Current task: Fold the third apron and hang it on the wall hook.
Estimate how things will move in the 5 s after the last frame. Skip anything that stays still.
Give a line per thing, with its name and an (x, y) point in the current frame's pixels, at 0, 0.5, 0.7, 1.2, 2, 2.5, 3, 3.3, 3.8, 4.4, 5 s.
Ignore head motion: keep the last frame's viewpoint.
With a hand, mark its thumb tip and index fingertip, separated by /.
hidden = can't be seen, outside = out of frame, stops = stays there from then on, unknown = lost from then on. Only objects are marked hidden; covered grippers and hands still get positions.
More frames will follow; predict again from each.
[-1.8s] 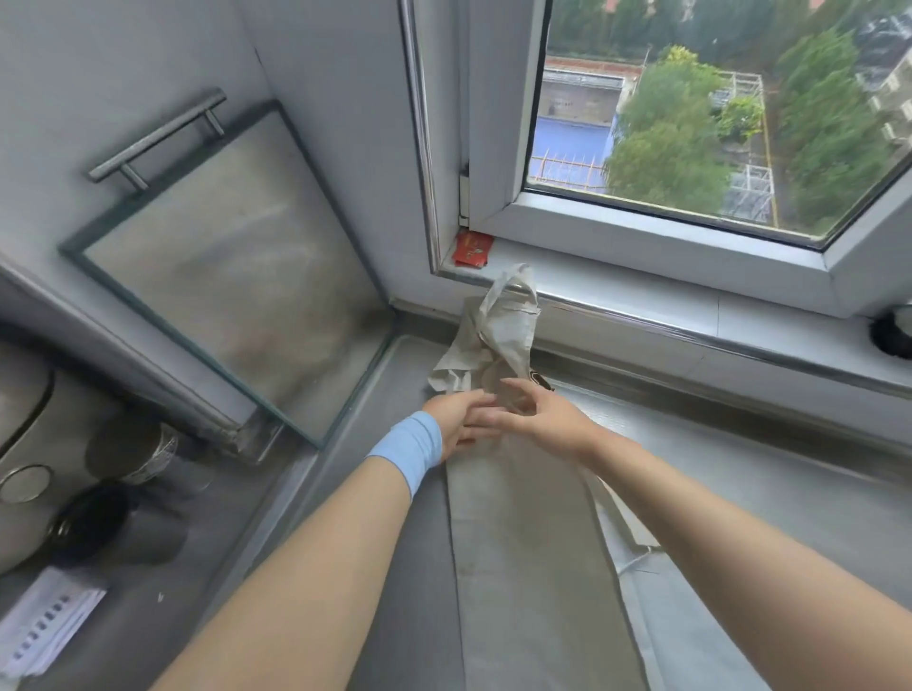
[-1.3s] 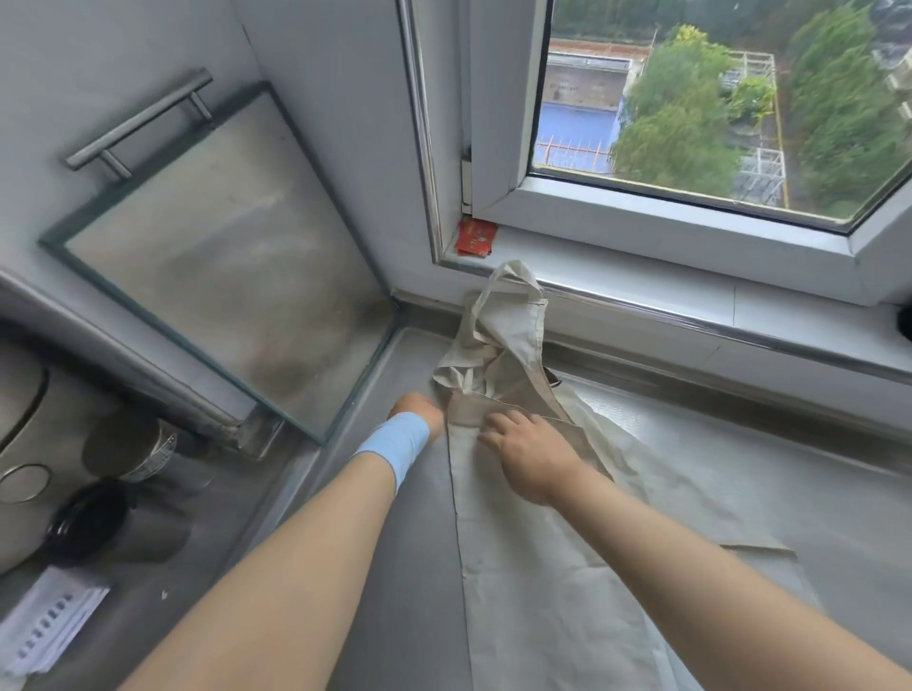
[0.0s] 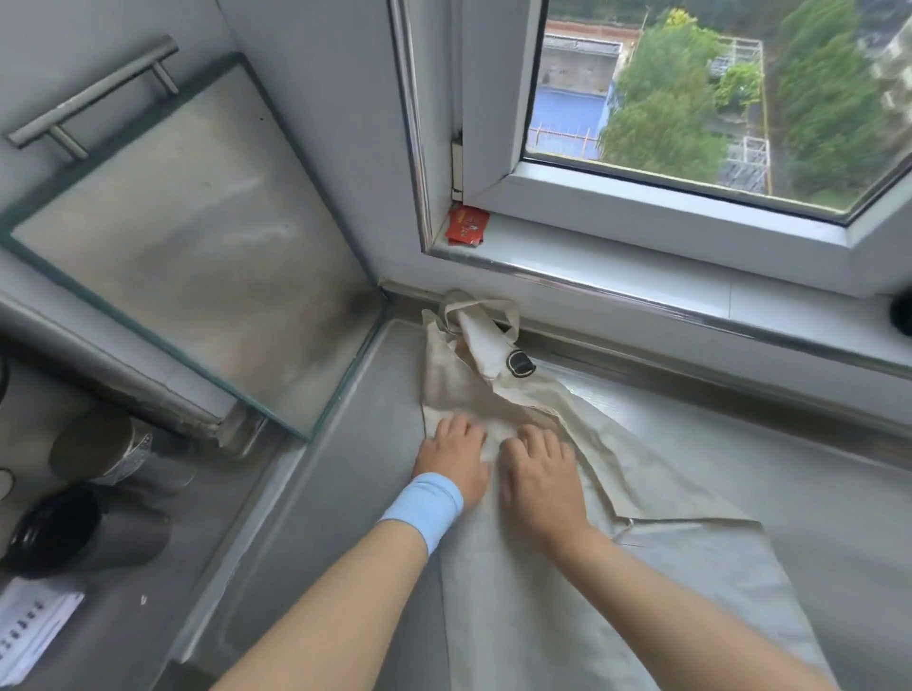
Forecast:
beige cooking apron: (556, 520) (550, 538) (561, 546) (564, 556) (532, 576) (510, 547) (529, 578) (516, 541) (528, 531) (528, 526) (509, 519)
left hand: (488, 455)/(482, 428) (501, 447)/(498, 410) (573, 489)/(580, 479) (618, 504)/(616, 467) (530, 397)/(513, 354) (483, 594)/(492, 536) (480, 475)/(497, 447) (503, 425)/(495, 441) (539, 444)/(536, 455) (490, 418)/(476, 400) (487, 512)/(463, 419)
right hand: (513, 474)/(514, 463) (579, 497)/(558, 466) (678, 536)/(667, 495) (735, 611)/(762, 583) (541, 614)/(519, 556) (559, 623)/(539, 564) (590, 507)/(571, 499) (578, 424)/(577, 427) (559, 411)/(553, 417) (579, 414)/(575, 383) (522, 428)/(509, 387)

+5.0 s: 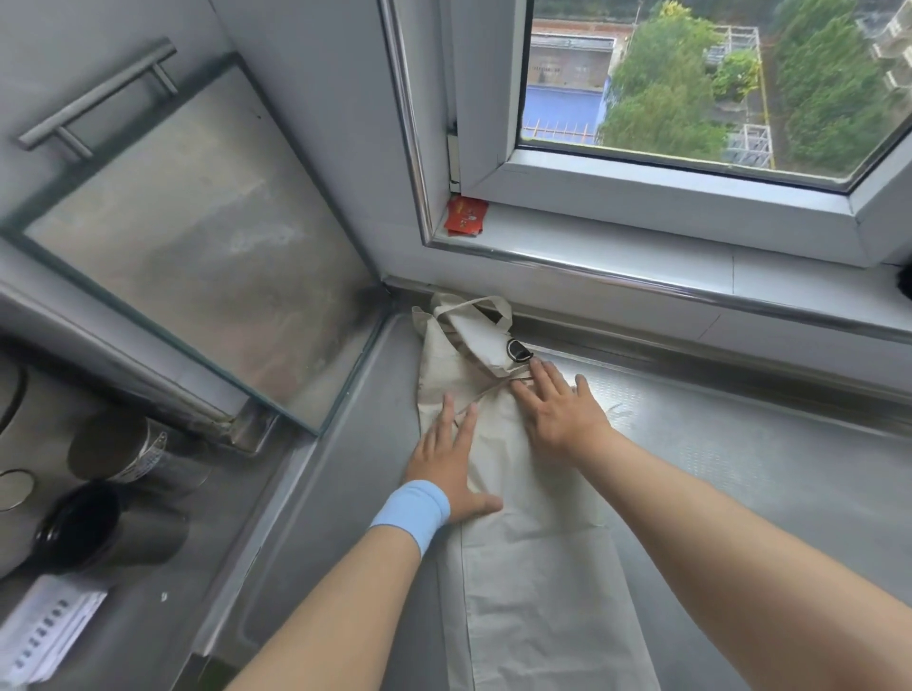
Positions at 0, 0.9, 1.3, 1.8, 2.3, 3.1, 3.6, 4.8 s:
beige cooking apron: (520, 506) (517, 492) (496, 492) (502, 530) (498, 549) (494, 585) (500, 570) (490, 516)
left hand: (498, 499)/(471, 408) (458, 383)/(464, 391) (466, 420)/(474, 405) (480, 542)/(464, 510) (499, 614)/(495, 557) outside (422, 537)/(435, 503) (431, 400)/(410, 395)
right hand: (530, 415)/(515, 375) (505, 424)/(495, 405) (492, 444)/(495, 412) (533, 528)/(514, 485) outside/(539, 648) outside (559, 526)/(568, 537) (491, 415)/(506, 420)

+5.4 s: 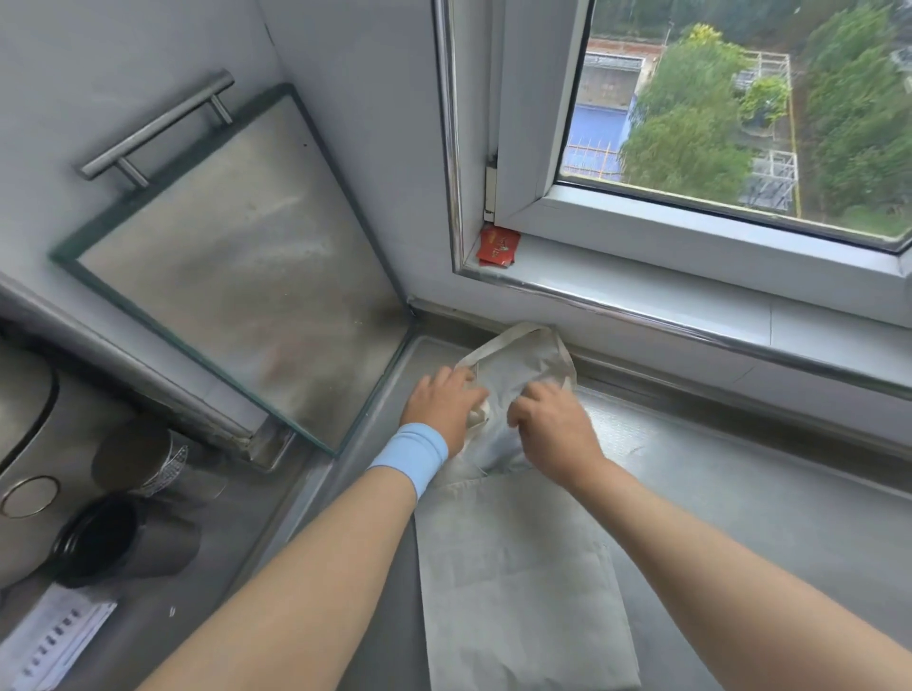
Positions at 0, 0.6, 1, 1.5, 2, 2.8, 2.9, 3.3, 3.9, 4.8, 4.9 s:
beige cooking apron: (516, 527) (507, 510) (514, 516) (526, 551) (543, 593) (553, 565) (562, 559) (561, 549) (548, 531) (555, 550) (555, 546)
left hand: (469, 408)/(485, 384) (391, 341)/(398, 321) (489, 455)/(496, 431) (513, 540)/(523, 495) (605, 462)/(583, 474) (568, 379)/(568, 391) (568, 379)/(577, 381) (458, 433)/(455, 418) (488, 467)/(474, 474) (540, 663)/(542, 599) (531, 657)/(537, 583)
right hand: (532, 422)/(515, 419) (452, 321)/(448, 324) (524, 402)/(509, 405) (575, 587)/(551, 570) (617, 533)/(595, 501) (615, 516)/(639, 541) (638, 520)/(649, 539) (569, 459)/(559, 447) (501, 377)/(503, 393) (578, 616)/(585, 552) (561, 669)/(559, 590)

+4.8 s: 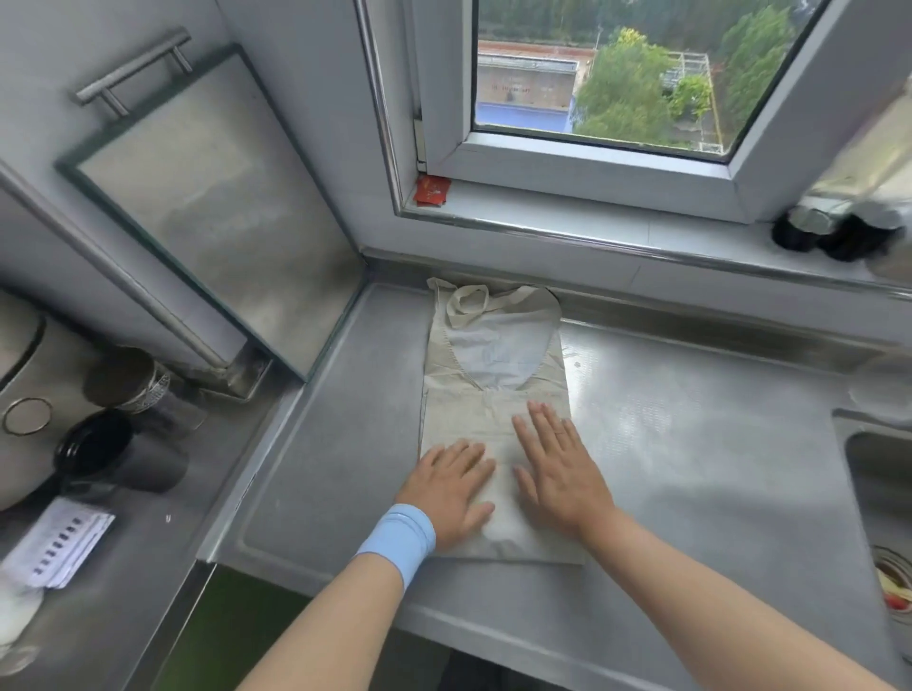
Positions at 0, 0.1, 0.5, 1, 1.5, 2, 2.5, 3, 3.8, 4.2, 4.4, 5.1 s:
beige cooking apron: (496, 420) (495, 417) (499, 429) (506, 450) (517, 503) (506, 478) (509, 478) (510, 464) (511, 451) (511, 441) stops
left hand: (489, 501)/(490, 462) (483, 504)/(484, 451) (487, 552)/(484, 510) (452, 534)/(461, 532) (461, 471)/(449, 479) (448, 418)/(454, 385) (456, 386)/(467, 374) (445, 344)/(447, 331) (458, 386)/(454, 372) (516, 440)/(506, 397) (506, 447)/(500, 408) (483, 534)/(480, 454)
right hand: (517, 465)/(521, 421) (506, 504)/(501, 450) (538, 567)/(526, 532) (546, 553)/(569, 544) (572, 464)/(574, 470) (552, 402)/(538, 387) (505, 364)/(502, 360) (543, 337)/(547, 316) (539, 378)/(546, 379) (548, 385)/(536, 372) (513, 433)/(513, 397) (547, 517)/(542, 484)

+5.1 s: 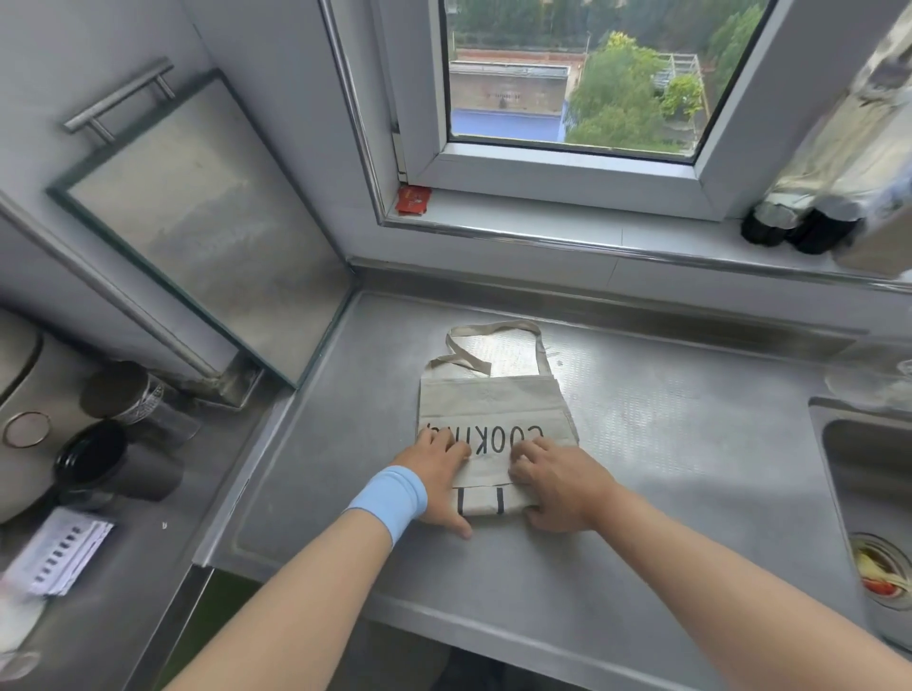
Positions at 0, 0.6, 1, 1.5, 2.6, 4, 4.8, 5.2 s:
beige cooking apron: (496, 439) (494, 423) (497, 409) (502, 401) (506, 395) (504, 382) stops
left hand: (467, 530)/(464, 454) (450, 427)/(449, 418) (445, 395)/(459, 374) (507, 425)/(508, 378) (463, 406)/(459, 405) (472, 370)/(465, 377) (492, 399)/(501, 364) (483, 390)/(491, 384)
right hand: (529, 512)/(525, 480) (534, 437)/(544, 432) (536, 390)/(541, 392) (513, 413)/(510, 373) (550, 412)/(547, 425) (536, 373)/(546, 379) (523, 401)/(522, 369) (544, 377)/(539, 381)

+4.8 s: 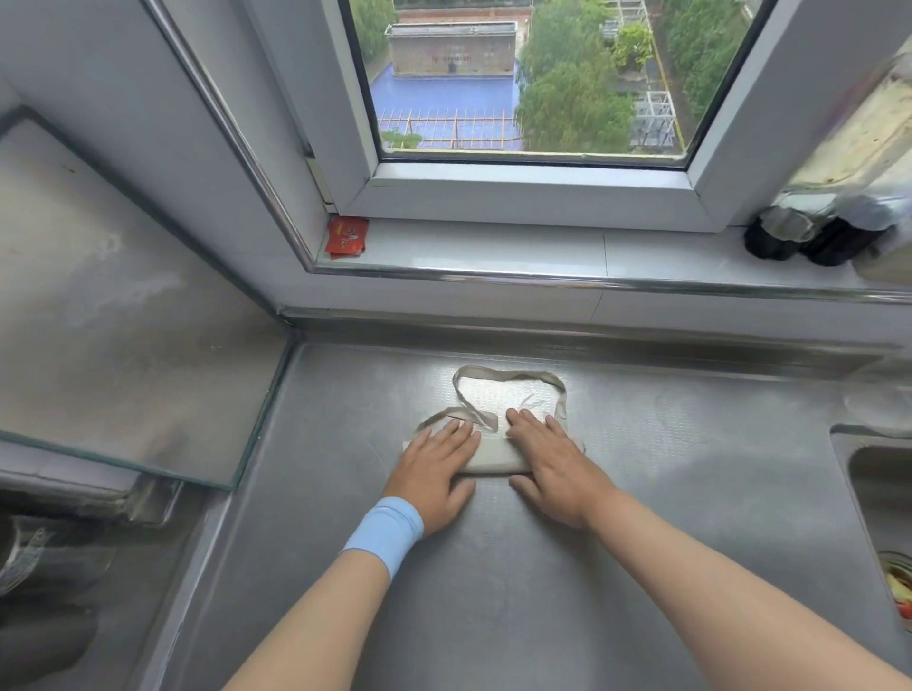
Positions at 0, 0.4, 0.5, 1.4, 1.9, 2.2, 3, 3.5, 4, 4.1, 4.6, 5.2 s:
beige cooking apron: (493, 453) (488, 458) (490, 466) (400, 643) (110, 662) outside outside outside outside outside outside (218, 551)
left hand: (472, 478)/(479, 429) (460, 470)/(469, 456) (453, 474)/(467, 470) outside/(449, 649) outside/(219, 643) outside outside unknown
right hand: (509, 475)/(504, 431) (532, 449)/(526, 451) (519, 461)/(523, 458) (470, 551)/(425, 505) (208, 517)/(191, 580) outside outside outside unknown

